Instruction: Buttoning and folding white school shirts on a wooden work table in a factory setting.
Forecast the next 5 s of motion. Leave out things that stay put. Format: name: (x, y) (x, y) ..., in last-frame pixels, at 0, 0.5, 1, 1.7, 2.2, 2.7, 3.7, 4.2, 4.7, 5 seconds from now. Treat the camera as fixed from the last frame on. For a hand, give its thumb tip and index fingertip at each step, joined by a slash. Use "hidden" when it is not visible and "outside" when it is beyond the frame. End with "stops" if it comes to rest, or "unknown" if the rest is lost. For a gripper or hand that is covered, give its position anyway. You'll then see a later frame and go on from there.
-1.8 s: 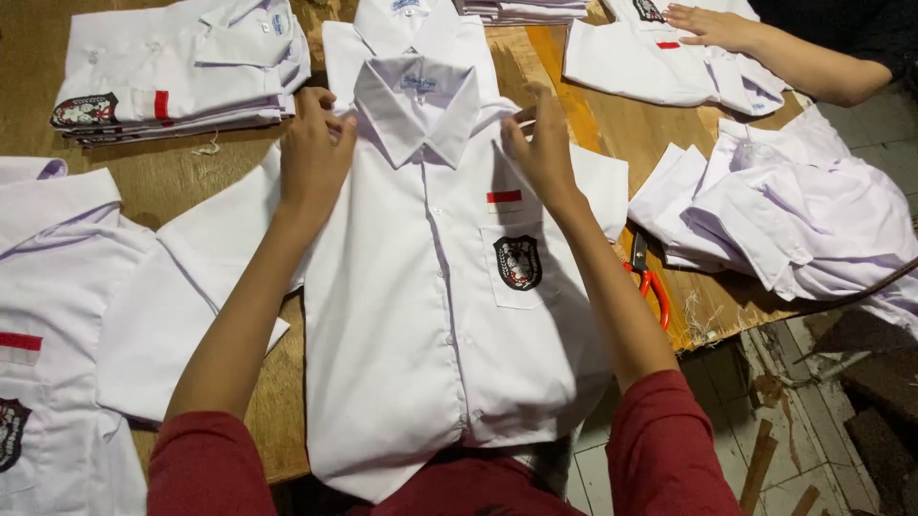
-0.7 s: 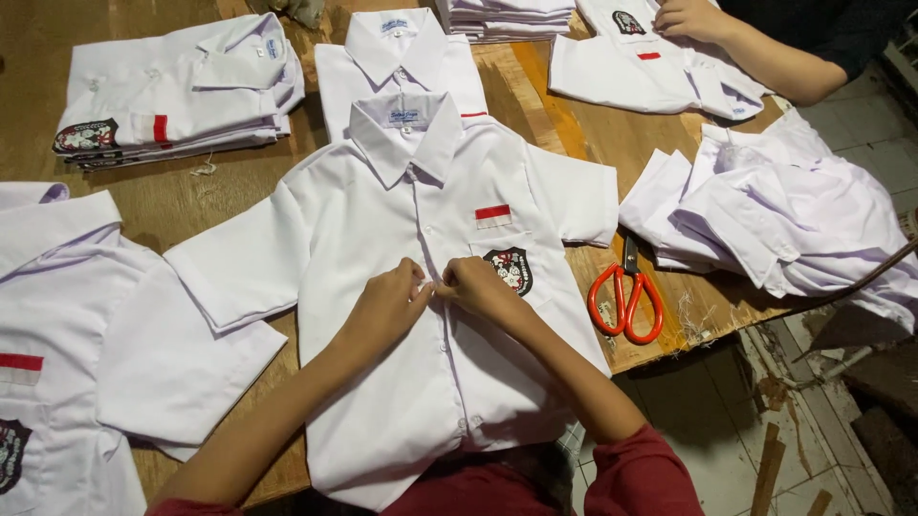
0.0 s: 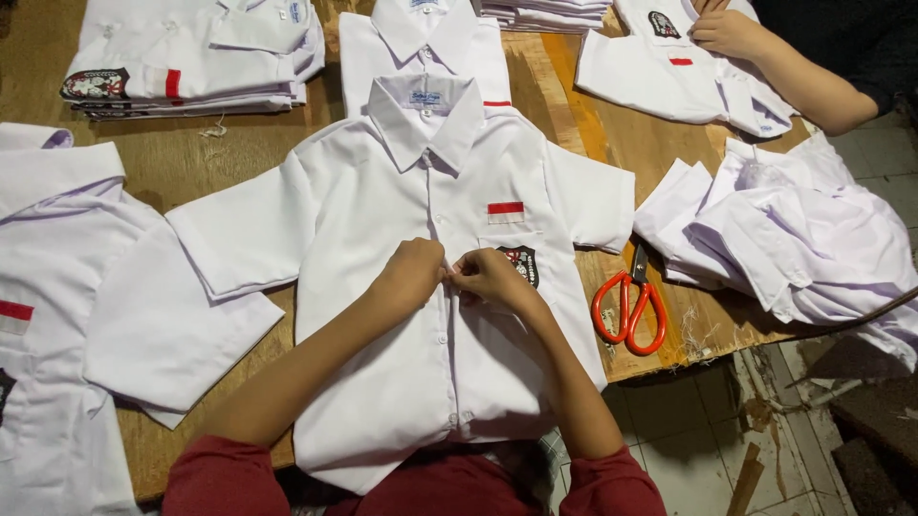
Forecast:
right hand: (445, 288)/(450, 290) (452, 279)/(453, 287) (453, 281)/(458, 289) (450, 269)/(451, 274) (450, 275)/(454, 275) (450, 273)/(454, 269) (447, 281)/(458, 275) (443, 281)/(453, 274) stops

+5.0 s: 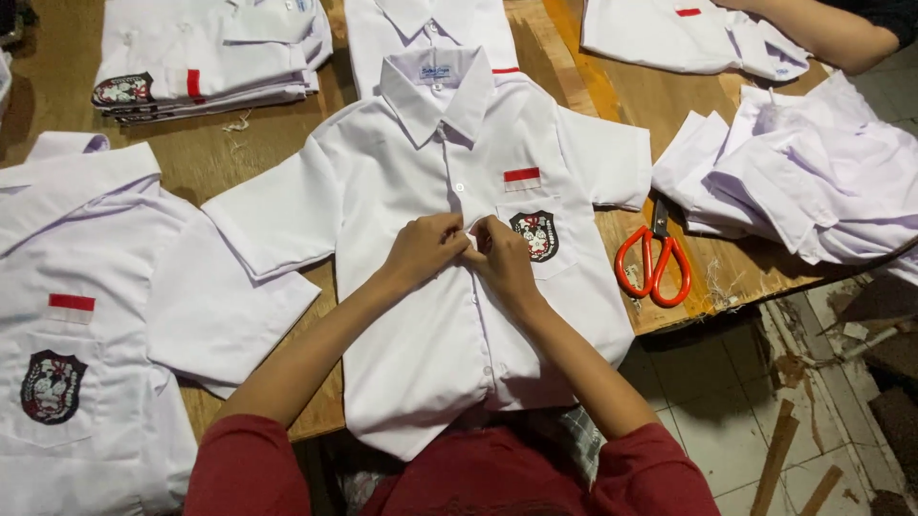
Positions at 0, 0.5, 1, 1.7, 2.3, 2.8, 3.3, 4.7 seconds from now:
right hand: (462, 248)/(475, 240) (457, 252)/(470, 238) (466, 246)/(471, 240) (469, 242)/(475, 242) (471, 240)/(472, 234) (475, 243)/(476, 246) (479, 239)/(477, 240) (487, 252)/(484, 253)

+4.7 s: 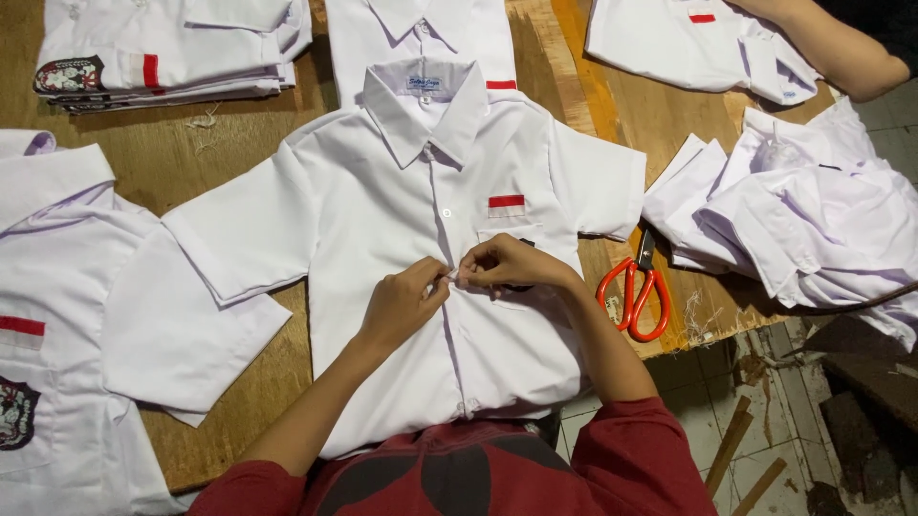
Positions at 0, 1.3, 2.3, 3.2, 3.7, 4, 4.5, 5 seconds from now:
left hand: (443, 281)/(444, 281) (447, 262)/(439, 281) (447, 263)/(439, 280) (442, 262)/(436, 280) (446, 263)/(438, 281) (450, 265)/(438, 281) (449, 284)/(442, 278) (451, 282)/(445, 274)

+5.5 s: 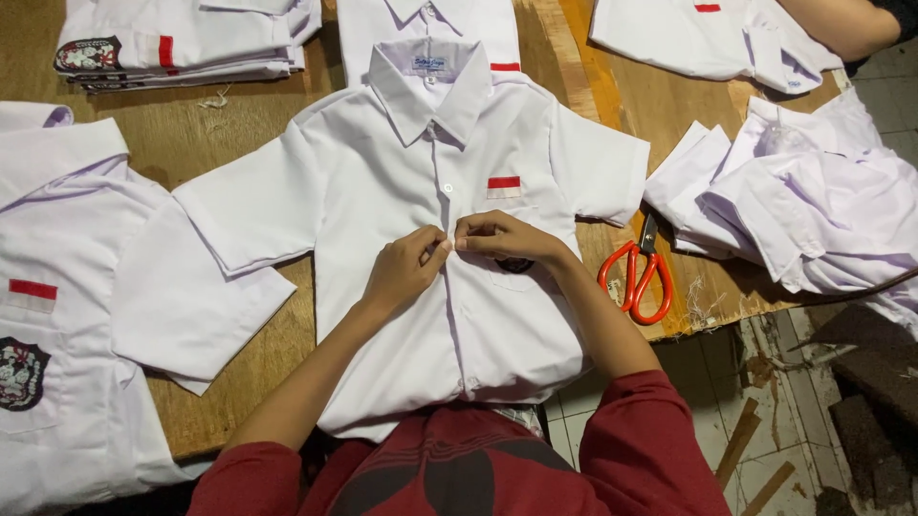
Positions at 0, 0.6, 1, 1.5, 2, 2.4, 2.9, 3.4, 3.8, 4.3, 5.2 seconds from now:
white short-sleeved school shirt: (450, 251) (450, 254) (449, 252) (449, 250) (445, 249) (445, 224) (444, 211) (446, 220) stops
left hand: (446, 245)/(446, 249) (447, 245)/(448, 247) (450, 248)/(445, 252) (387, 244)/(377, 243) (321, 235)/(298, 237) (287, 190)/(277, 175) (305, 141)/(283, 122) (413, 299)/(426, 260) (387, 365)/(381, 307) (325, 408)/(369, 370) (366, 418)/(400, 370)
right hand: (458, 246)/(456, 253) (456, 249)/(455, 256) (454, 248)/(455, 250) (514, 210)/(510, 205) (545, 216)/(561, 219) (585, 165)/(601, 161) (551, 137)/(572, 148) (454, 294)/(446, 257) (461, 291)/(451, 257) (439, 309)/(437, 261) (447, 305)/(446, 268)

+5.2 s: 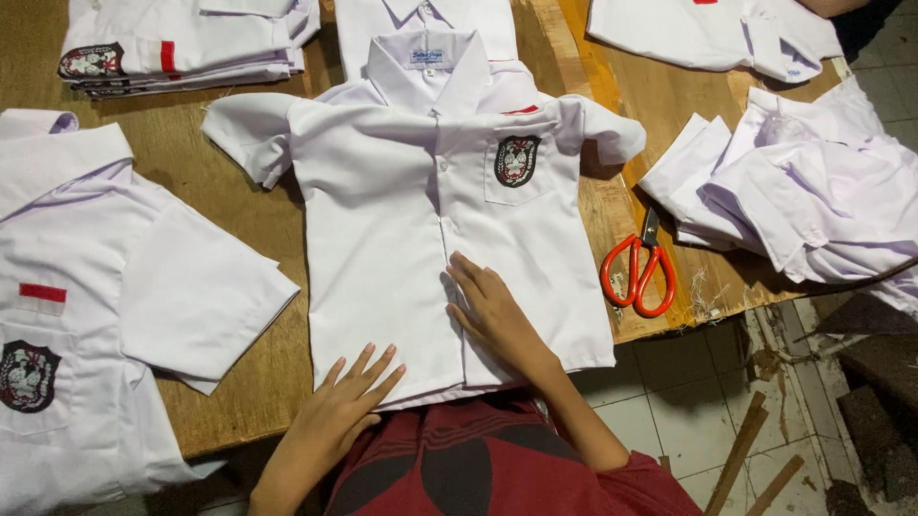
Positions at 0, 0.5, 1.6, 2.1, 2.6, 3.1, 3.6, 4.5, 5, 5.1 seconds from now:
white short-sleeved school shirt: (448, 222) (449, 240) stops
left hand: (373, 418)/(406, 370) (387, 415)/(399, 395) (442, 241)/(440, 235) (442, 243)/(438, 237) (442, 240)/(436, 239) (442, 242)/(437, 244) (445, 244)/(440, 245) (447, 243)/(442, 244) (448, 245)/(455, 232) (451, 248)/(462, 236)
right hand: (451, 305)/(448, 269) (461, 288)/(467, 278) (452, 242)/(453, 235) (457, 247)/(456, 247) (456, 250)/(459, 255) (459, 242)/(457, 247) (452, 239)/(449, 244) (452, 250)/(453, 242) (449, 249)/(459, 239) (453, 248)/(461, 239)

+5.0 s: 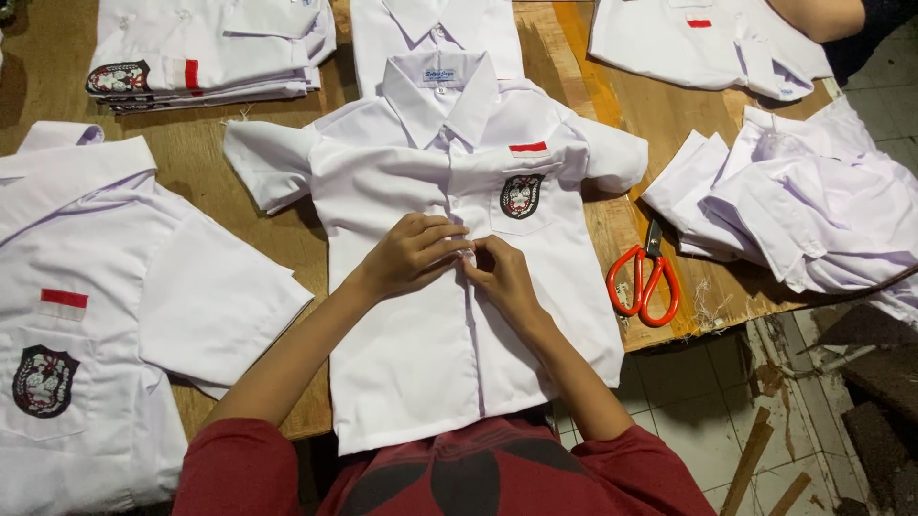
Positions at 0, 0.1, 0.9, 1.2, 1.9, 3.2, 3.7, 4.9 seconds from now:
left hand: (460, 257)/(467, 245) (463, 260)/(474, 248) (457, 253)/(456, 246) (457, 253)/(454, 247) (450, 248)/(448, 251) (459, 255)/(448, 254) (464, 262)/(461, 251) (454, 256)/(454, 252)

